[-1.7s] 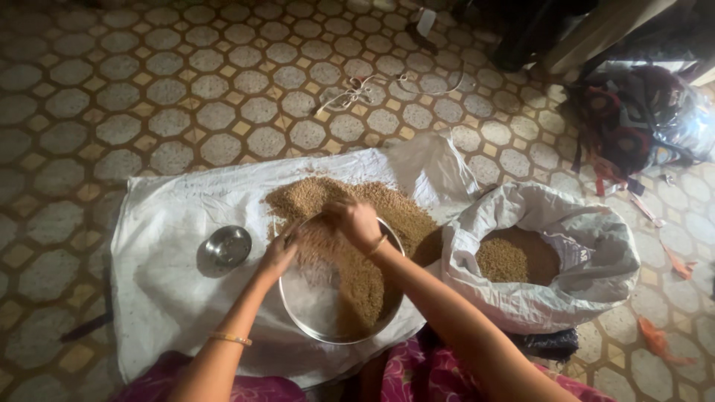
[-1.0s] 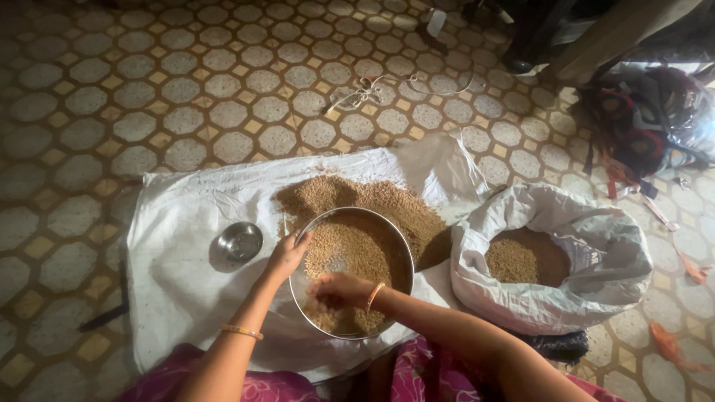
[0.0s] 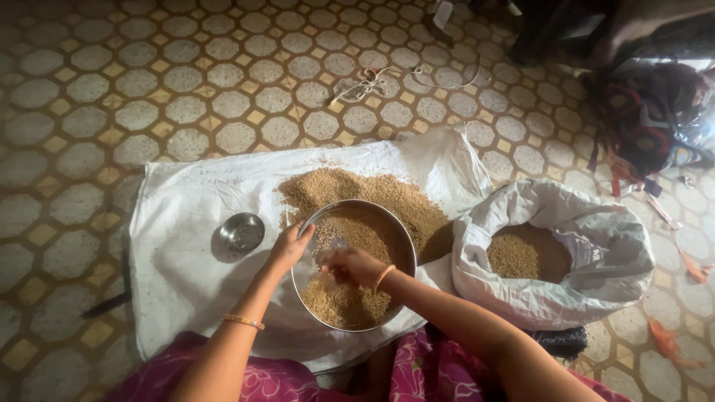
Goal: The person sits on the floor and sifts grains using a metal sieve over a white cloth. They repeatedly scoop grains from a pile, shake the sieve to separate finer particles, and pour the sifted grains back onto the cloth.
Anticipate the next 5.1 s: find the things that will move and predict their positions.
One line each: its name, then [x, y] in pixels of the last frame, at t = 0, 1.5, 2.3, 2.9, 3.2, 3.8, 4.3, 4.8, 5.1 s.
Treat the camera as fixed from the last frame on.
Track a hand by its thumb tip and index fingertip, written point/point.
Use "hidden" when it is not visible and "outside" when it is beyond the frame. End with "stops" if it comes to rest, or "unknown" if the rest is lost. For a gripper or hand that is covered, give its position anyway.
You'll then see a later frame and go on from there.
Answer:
right hand: [331, 258]/[322, 265] [339, 216]/[336, 216] [388, 231]/[384, 221] [339, 215]/[334, 221] [326, 243]/[321, 252] [321, 262]/[319, 274] [323, 236]/[323, 231] [323, 247]/[326, 235] [325, 241]/[333, 234]

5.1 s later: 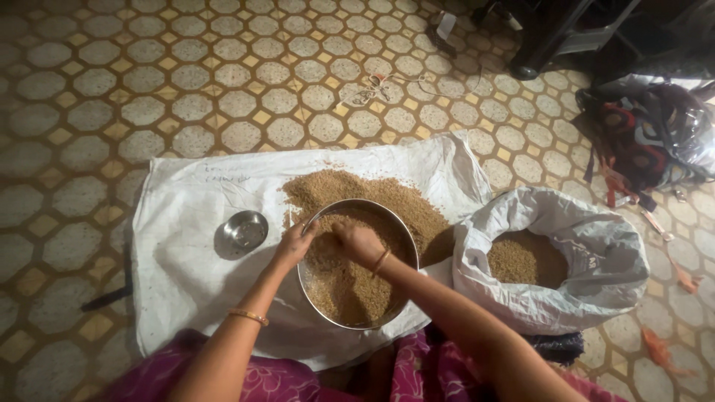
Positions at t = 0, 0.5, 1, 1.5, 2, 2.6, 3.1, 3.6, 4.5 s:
left hand: [318, 222]/[317, 214] [315, 226]/[317, 223] [319, 230]/[320, 224] [319, 229]/[319, 227] [318, 227]/[318, 233] [317, 230]/[314, 230] [321, 230]/[317, 224] [315, 231]/[317, 229] [319, 229]/[320, 235]
right hand: [331, 239]/[339, 233] [378, 261]/[375, 256] [342, 280]/[318, 265] [364, 264]/[353, 234] [357, 259]/[351, 231] [403, 250]/[412, 229] [385, 203]/[375, 194] [360, 225]/[354, 224] [333, 275]/[328, 285]

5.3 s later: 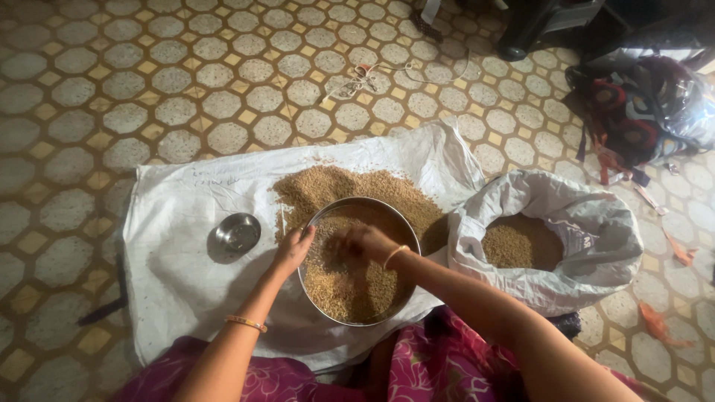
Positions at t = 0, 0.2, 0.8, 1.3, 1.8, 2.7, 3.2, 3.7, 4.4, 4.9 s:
left hand: [312, 227]/[314, 235] [312, 227]/[313, 237] [314, 225]/[313, 216] [313, 226]/[314, 225] [311, 225]/[313, 220] [315, 231]/[315, 236] [314, 226]/[309, 226] [373, 233]/[363, 206] [326, 241]/[327, 245] [326, 216]/[327, 208]
right hand: [346, 239]/[337, 241] [348, 238]/[340, 243] [328, 237]/[327, 236] [321, 239]/[326, 237] [316, 242]/[318, 232] [273, 184]/[279, 191] [388, 207]/[383, 208] [393, 209]/[391, 205] [395, 213]/[390, 213] [398, 214]/[390, 208]

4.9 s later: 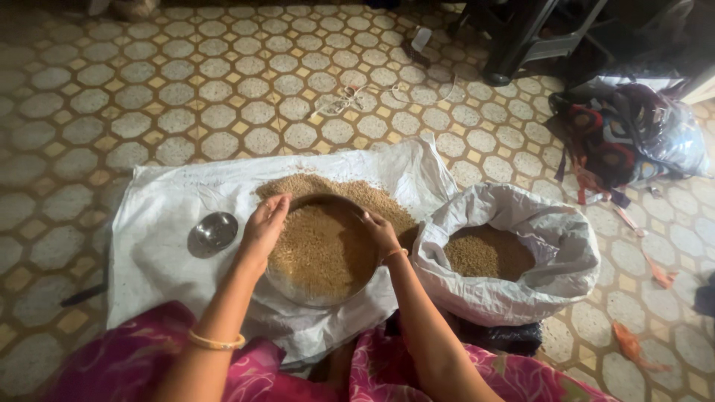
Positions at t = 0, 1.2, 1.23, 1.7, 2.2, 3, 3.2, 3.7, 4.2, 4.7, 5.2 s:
round metal sieve: [320, 250] [330, 216] [331, 216] [327, 236] [331, 245] [320, 255] [315, 265] stops
left hand: [282, 202]/[288, 198] [235, 217]/[252, 224] [235, 218]/[252, 225] [234, 218]/[237, 226] [239, 217]/[241, 225] [269, 222]/[270, 224] [277, 227]/[277, 224] [281, 218]/[285, 221] [280, 217]/[280, 236] [286, 221]/[287, 216] [282, 219]/[287, 227]
right hand: [365, 214]/[360, 209] [384, 202]/[383, 200] [380, 203]/[378, 201] [373, 208]/[371, 203] [372, 208]/[368, 208] [359, 219]/[355, 208] [352, 222]/[346, 212] [349, 176]/[346, 174] [317, 298]/[308, 290] [287, 249]/[282, 250] [334, 237]/[332, 237]

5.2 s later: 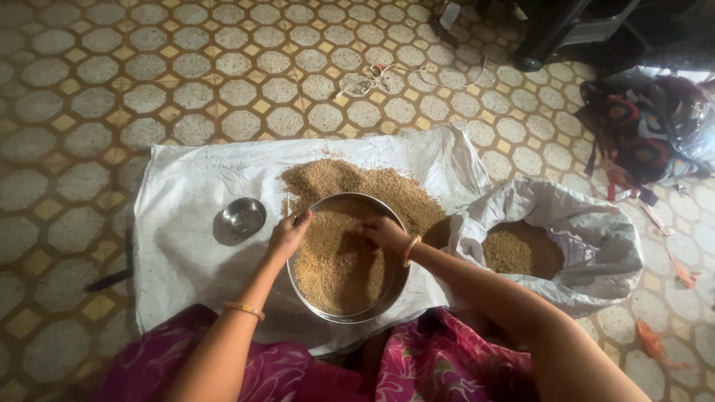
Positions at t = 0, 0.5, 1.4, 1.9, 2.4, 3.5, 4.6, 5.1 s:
left hand: [309, 213]/[312, 220] [286, 208]/[289, 208] [299, 207]/[293, 236] [301, 206]/[295, 236] [298, 208]/[293, 237] [301, 210]/[297, 237] [305, 222]/[308, 207] [311, 214]/[307, 229]
right hand: [361, 231]/[358, 230] [348, 281]/[353, 285] [353, 213]/[345, 208] [323, 249]/[321, 259] [318, 212]/[321, 208] [328, 216]/[328, 210] [258, 175]/[260, 182] [390, 237]/[394, 218]

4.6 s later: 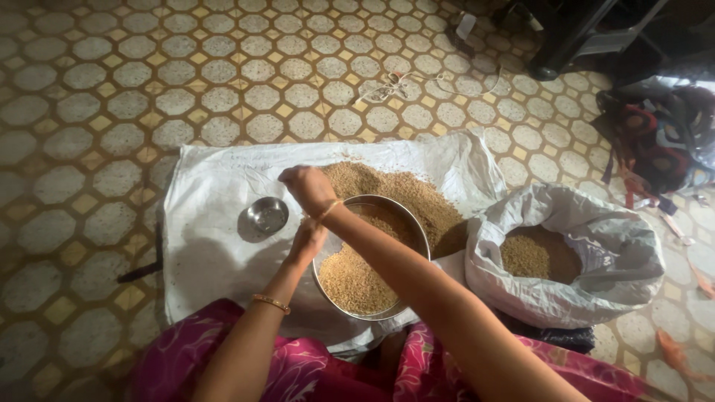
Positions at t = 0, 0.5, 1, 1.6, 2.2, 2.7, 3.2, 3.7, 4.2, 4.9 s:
left hand: [327, 221]/[329, 208] [331, 214]/[326, 229] [325, 215]/[320, 210] [329, 215]/[330, 227] [326, 215]/[322, 236] stops
right hand: [285, 174]/[286, 182] [408, 238]/[411, 220] [359, 196]/[353, 188] [353, 260]/[354, 266] [340, 254]/[341, 254] [323, 252]/[324, 245] [325, 252]/[328, 246] [325, 251]/[328, 250] [363, 218]/[364, 219] [350, 267]/[346, 263]

